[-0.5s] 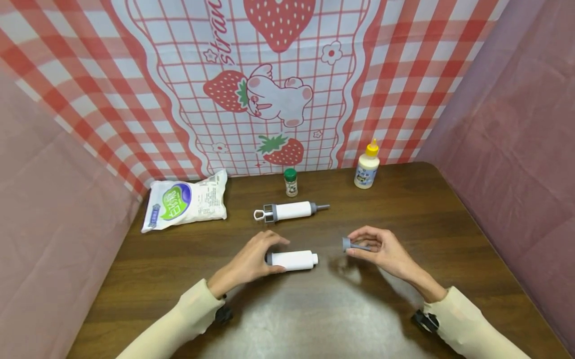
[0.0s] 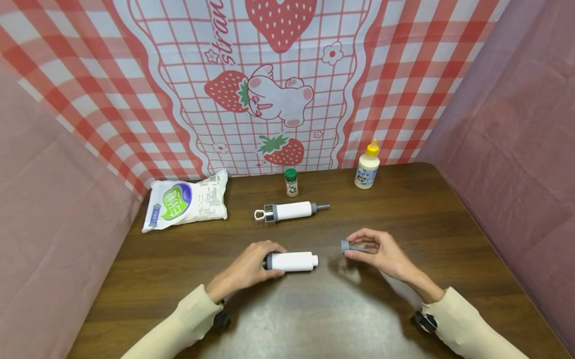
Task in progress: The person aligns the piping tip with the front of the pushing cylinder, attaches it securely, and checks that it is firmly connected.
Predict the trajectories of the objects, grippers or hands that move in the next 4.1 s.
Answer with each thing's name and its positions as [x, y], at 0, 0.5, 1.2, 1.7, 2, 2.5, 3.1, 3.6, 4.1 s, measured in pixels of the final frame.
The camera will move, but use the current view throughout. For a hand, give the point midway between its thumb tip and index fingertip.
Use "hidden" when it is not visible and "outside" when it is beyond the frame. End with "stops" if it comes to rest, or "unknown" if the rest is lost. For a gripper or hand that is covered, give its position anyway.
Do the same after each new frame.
white piping cylinder with grey collar: [288, 261] [290, 260] [296, 254] [298, 255] [298, 255] [298, 255] [300, 256] stops
grey piping tip: [351, 247] [349, 249] [339, 250] stops
left hand: [285, 262] [287, 260] [293, 257] [296, 258] stops
right hand: [347, 247] [344, 248] [335, 251] stops

